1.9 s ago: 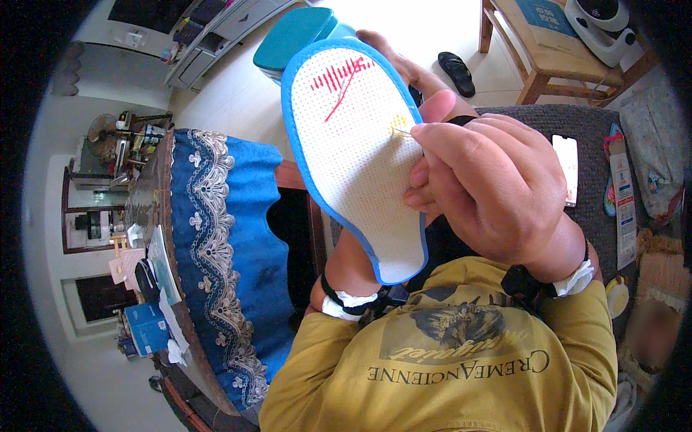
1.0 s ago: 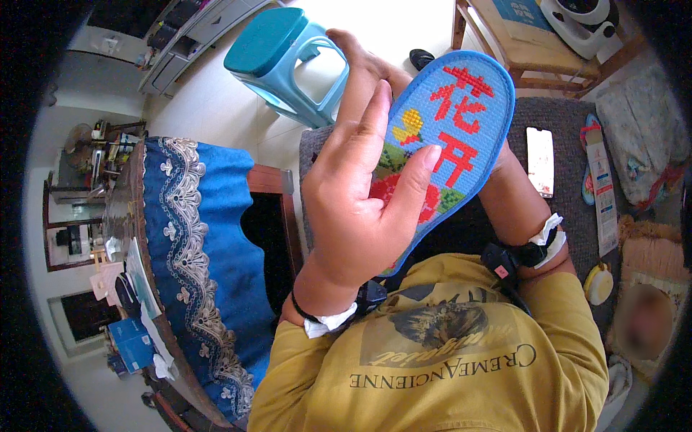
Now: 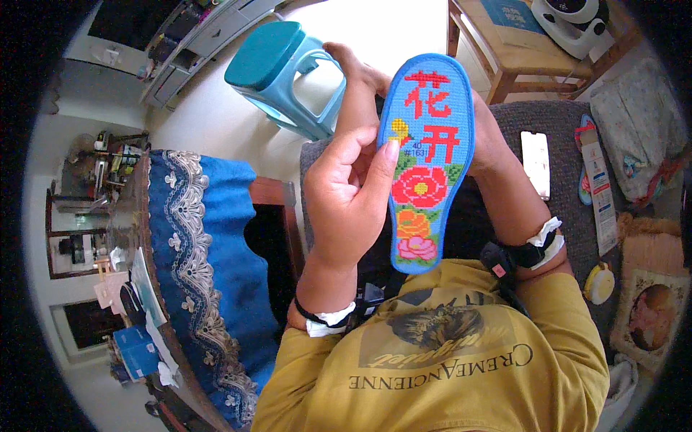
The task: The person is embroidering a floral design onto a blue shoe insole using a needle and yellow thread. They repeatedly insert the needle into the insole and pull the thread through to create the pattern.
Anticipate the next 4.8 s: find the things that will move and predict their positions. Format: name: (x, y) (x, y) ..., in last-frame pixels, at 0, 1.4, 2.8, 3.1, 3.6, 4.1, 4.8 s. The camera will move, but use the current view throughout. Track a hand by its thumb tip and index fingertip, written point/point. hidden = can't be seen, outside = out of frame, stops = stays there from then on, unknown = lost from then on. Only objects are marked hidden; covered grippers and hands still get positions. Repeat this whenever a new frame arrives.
blue embroidered shoe insole: (424, 162) (253, 171) (390, 157) (390, 151) (398, 142) (403, 149) (305, 174)
needle with yellow thread: hidden (591, 59) (381, 130) (383, 131) (385, 127) (451, 79) (513, 41)
left hand: (393, 145)/(386, 130) (225, 169)/(224, 170) (363, 147)/(345, 136) (369, 147)/(348, 139) (377, 139)/(366, 134) (365, 138)/(362, 128) (267, 148)/(288, 129)
right hand: (419, 133)/(399, 100) (593, 56)/(587, 49) (415, 140)/(407, 129) (419, 144)/(409, 130) (410, 125)/(414, 118) (435, 81)/(414, 89) (540, 48)/(530, 46)

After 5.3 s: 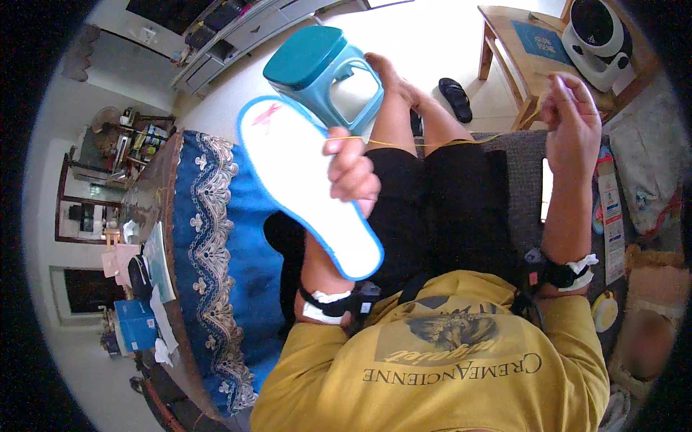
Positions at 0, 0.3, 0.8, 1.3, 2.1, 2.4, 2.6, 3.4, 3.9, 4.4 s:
blue embroidered shoe insole: (307, 186) (353, 180) (358, 184) (361, 185) (465, 188) (461, 187) (458, 184) (364, 153) (330, 154) (436, 156)
needle with yellow thread: (549, 78) (422, 151) (405, 158) (406, 159) hidden hidden hidden (545, 72) (587, 77) (427, 131)
left hand: (318, 145)/(327, 150) (331, 142)/(390, 128) (303, 159)/(386, 114) (313, 155)/(381, 123) (434, 170)/(425, 177) (436, 164)/(427, 175) (429, 160)/(420, 169) (338, 134)/(335, 144) (298, 143)/(298, 143) (412, 147)/(396, 139)
right hand: (559, 83)/(553, 75) (451, 156)/(445, 146) (432, 167)/(431, 159) (435, 169)/(435, 161) (456, 150)/(435, 103) (448, 154)/(437, 94) (461, 141)/(439, 109) (565, 79)/(553, 81) (597, 82)/(593, 78) (456, 152)/(449, 140)

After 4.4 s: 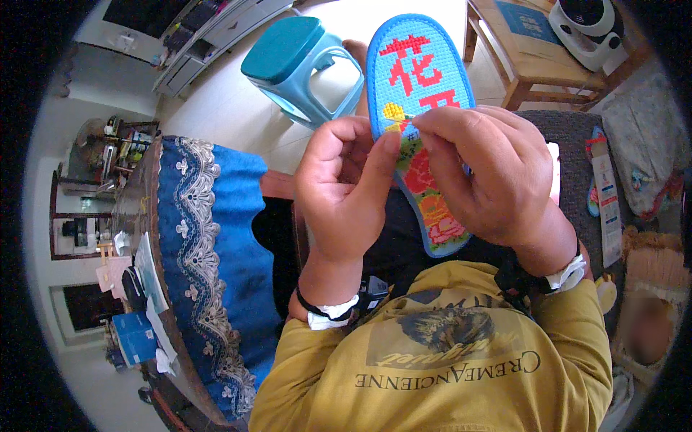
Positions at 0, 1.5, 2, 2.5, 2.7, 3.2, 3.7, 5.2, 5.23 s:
blue embroidered shoe insole: (419, 145) (442, 154) (453, 164) (238, 197) (242, 201) (333, 186) (331, 188) (450, 176) (449, 176)
needle with yellow thread: (408, 118) hidden hidden (572, 76) (573, 80) (381, 152) (378, 159) hidden hidden
left hand: (392, 137)/(373, 129) (407, 142)/(401, 139) (424, 156)/(419, 138) (220, 168)/(231, 152) (230, 158)/(239, 154) (307, 128)/(368, 140) (302, 134)/(367, 134) (417, 148)/(407, 153) (415, 147)/(405, 152)
right hand: (442, 139)/(434, 127) (451, 101)/(429, 97) (465, 95)/(418, 65) (578, 71)/(575, 75) (578, 73)/(573, 75) (416, 163)/(411, 154) (416, 168)/(411, 159) (430, 142)/(413, 104) (428, 142)/(414, 110)

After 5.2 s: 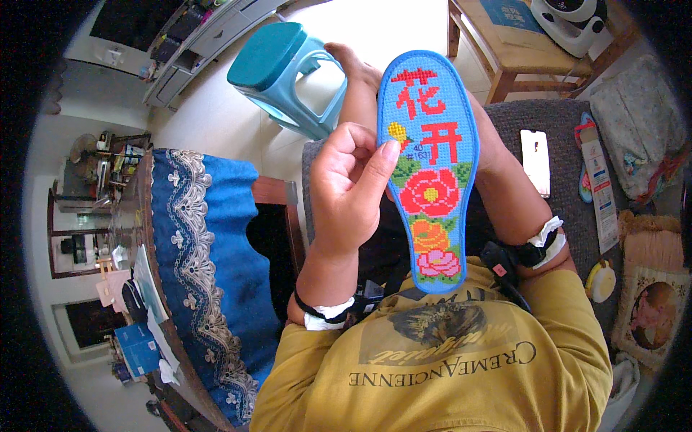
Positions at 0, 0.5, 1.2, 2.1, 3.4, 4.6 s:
blue embroidered shoe insole: (429, 170) (407, 162) (322, 148) (398, 141) (401, 144) (425, 149)
needle with yellow thread: hidden hidden (521, 37) (386, 121) (389, 122) hidden
left hand: (393, 143)/(383, 149) (377, 134)/(371, 142) (288, 134)/(288, 137) (371, 134)/(352, 134) (378, 140)/(358, 138) (394, 134)/(394, 128)
right hand: (407, 137)/(391, 107) (426, 89)/(427, 63) (545, 38)/(532, 41) (421, 137)/(413, 126) (423, 139)/(414, 125) (434, 97)/(387, 65)

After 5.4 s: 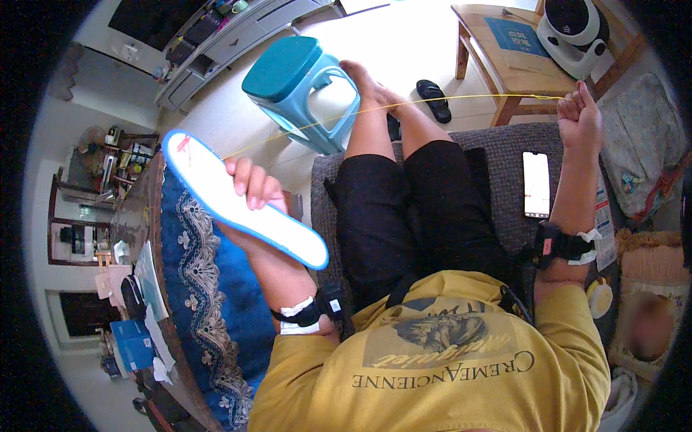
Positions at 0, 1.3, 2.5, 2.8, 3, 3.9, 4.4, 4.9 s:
blue embroidered shoe insole: (240, 203) (331, 192) (449, 189) (447, 188) (440, 188) (350, 161) (303, 173) (407, 165)
needle with yellow thread: (575, 87) (378, 161) hidden hidden hidden (511, 62) (570, 64) (393, 142)
left hand: (217, 176)/(231, 168) (270, 179)/(392, 169) (423, 181)/(412, 186) (419, 179)/(412, 180) (414, 176)/(409, 176) (322, 142)/(318, 143) (273, 156)/(270, 156) (383, 155)/(364, 143)
right hand: (578, 81)/(573, 81) (412, 171)/(401, 159) (450, 148)/(411, 107) (431, 162)/(412, 108) (428, 161)/(412, 108) (524, 75)/(508, 74) (579, 70)/(575, 60) (424, 158)/(416, 149)

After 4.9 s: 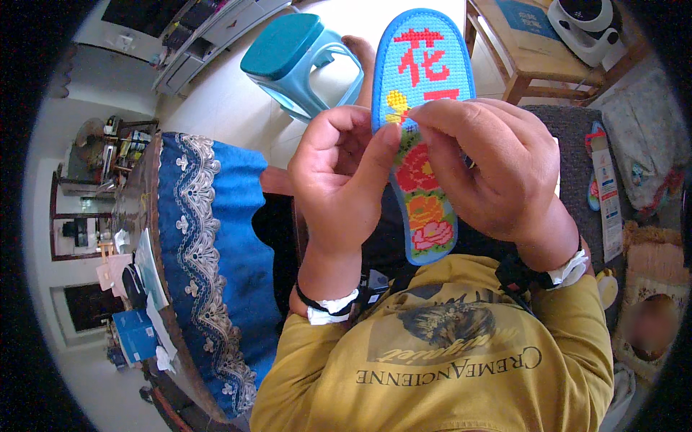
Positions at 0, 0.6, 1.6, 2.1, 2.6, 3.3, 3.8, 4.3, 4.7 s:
blue embroidered shoe insole: (419, 140) (420, 139) (422, 131) (440, 153) (281, 160) (333, 173) (338, 170) (337, 172) (436, 164)
needle with yellow thread: (404, 113) (408, 114) (494, 51) (537, 52) (559, 54) (406, 124) (389, 136) (389, 137) hidden
left hand: (392, 128)/(371, 115) (396, 135)/(373, 124) (393, 130)/(383, 116) (409, 131)/(412, 121) (259, 137)/(282, 122) (337, 127)/(389, 120) (287, 115)/(376, 52) (305, 117)/(379, 73) (391, 147)/(410, 133)
right hand: (439, 133)/(431, 121) (443, 132)/(434, 119) (486, 65)/(479, 67) (456, 82)/(407, 65) (566, 59)/(560, 61) (455, 117)/(445, 106) (424, 153)/(420, 143) (424, 151)/(423, 146) (433, 150)/(424, 125)

